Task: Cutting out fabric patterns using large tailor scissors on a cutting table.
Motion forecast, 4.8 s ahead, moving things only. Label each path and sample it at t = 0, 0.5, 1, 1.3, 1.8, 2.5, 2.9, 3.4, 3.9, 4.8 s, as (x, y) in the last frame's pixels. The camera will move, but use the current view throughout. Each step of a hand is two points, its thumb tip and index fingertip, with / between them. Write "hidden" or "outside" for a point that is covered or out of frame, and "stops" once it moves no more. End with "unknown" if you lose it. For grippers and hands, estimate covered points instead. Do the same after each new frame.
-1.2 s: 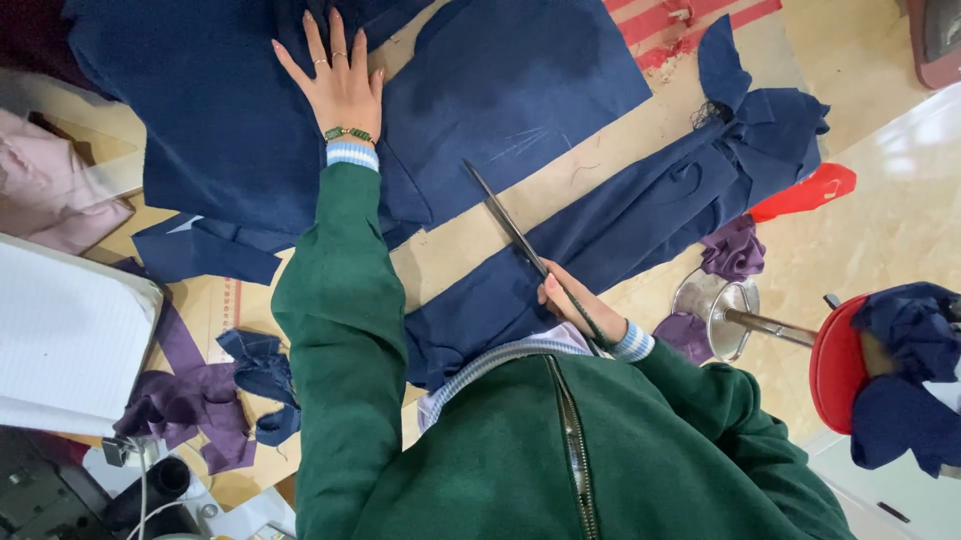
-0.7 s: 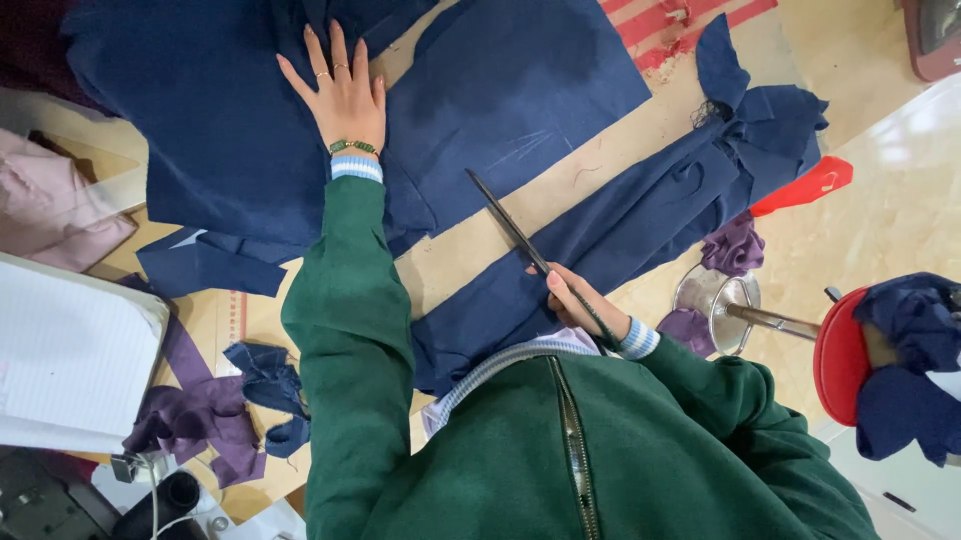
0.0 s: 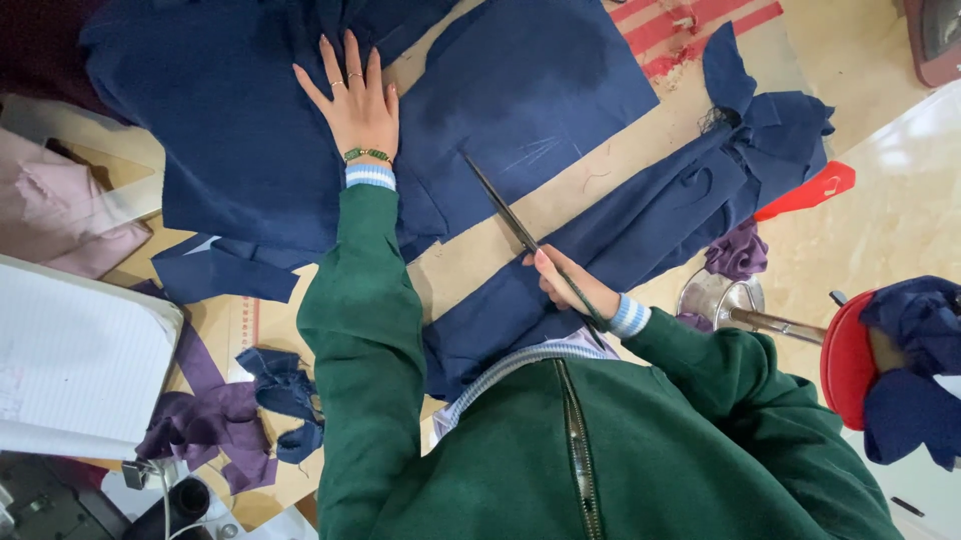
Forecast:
large tailor scissors: (532, 247) (513, 226) (497, 206) (493, 198) (492, 196) (486, 192) (495, 203) (490, 200) (478, 186) (578, 220)
left hand: (392, 83)/(375, 46) (391, 81)/(374, 45) (391, 82)/(373, 44) (391, 83)/(373, 44) (391, 83)/(373, 45) (405, 82)/(373, 46) (404, 84)/(373, 48) (405, 83)/(373, 49) (406, 84)/(375, 48) (410, 138)/(407, 127)
right hand: (538, 251)/(523, 269) (514, 224)/(508, 246) (500, 208)/(490, 233) (494, 214)/(487, 222) (493, 197)/(488, 222) (488, 201)/(479, 217) (497, 212)/(497, 234) (492, 207)/(482, 219) (481, 200)/(474, 210) (596, 227)/(566, 239)

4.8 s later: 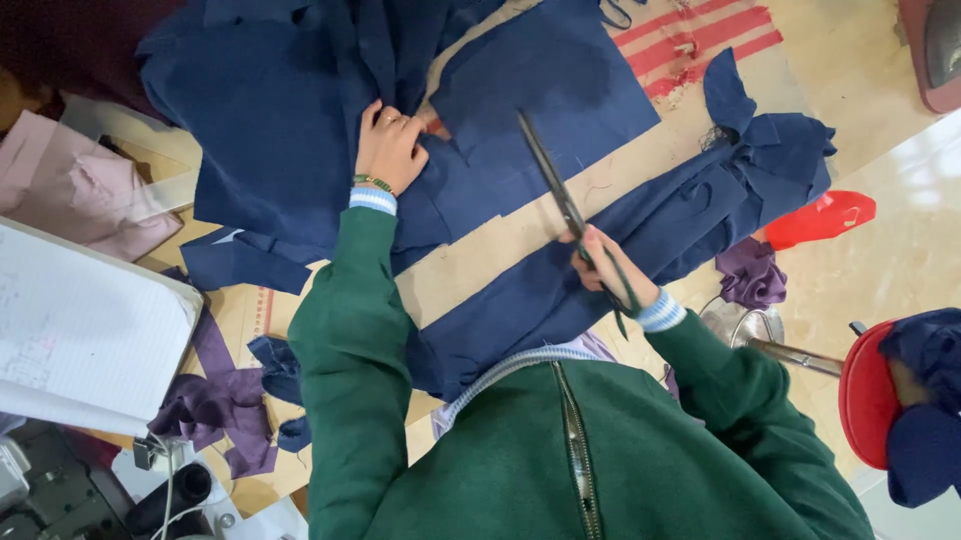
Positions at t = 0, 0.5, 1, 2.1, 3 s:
large tailor scissors: (574, 222) (629, 252) (658, 227) (704, 142) outside
large navy fabric sheet: (297, 127) (304, 142) (316, 160) (335, 168) (335, 168)
left hand: (420, 144)/(418, 134) (452, 197)/(434, 196) (452, 217)/(447, 214) (608, 179)/(570, 152) (641, 110)/(617, 71)
right hand: (590, 228)/(562, 242) (644, 257)/(615, 266) (681, 228)/(647, 243) (743, 143)/(698, 153) outside

